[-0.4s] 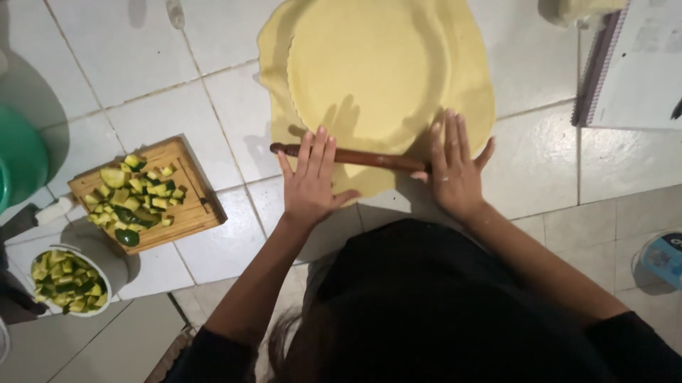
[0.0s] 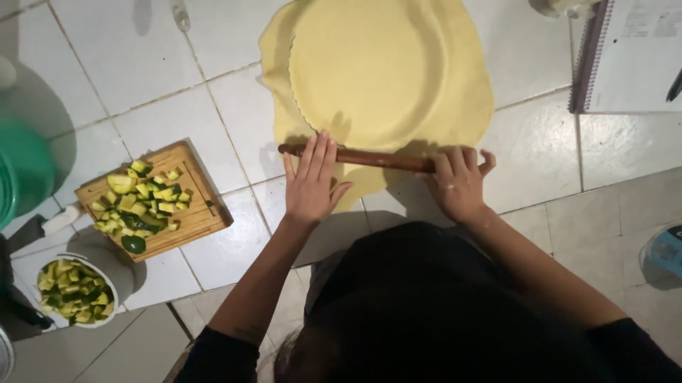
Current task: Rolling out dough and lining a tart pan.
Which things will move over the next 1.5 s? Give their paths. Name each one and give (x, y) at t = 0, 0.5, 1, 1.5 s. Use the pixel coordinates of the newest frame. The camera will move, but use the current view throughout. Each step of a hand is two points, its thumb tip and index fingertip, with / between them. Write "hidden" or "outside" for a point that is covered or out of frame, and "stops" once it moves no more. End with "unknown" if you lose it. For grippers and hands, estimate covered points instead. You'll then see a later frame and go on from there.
wooden rolling pin: (367, 159) (334, 148) (321, 147) (314, 134)
left hand: (353, 184)/(330, 138) (325, 154)/(313, 99) (327, 169)/(313, 96) (320, 161)/(302, 86)
right hand: (419, 170)/(436, 151) (376, 189)/(389, 184) (365, 185)/(396, 157) (365, 172)/(395, 145)

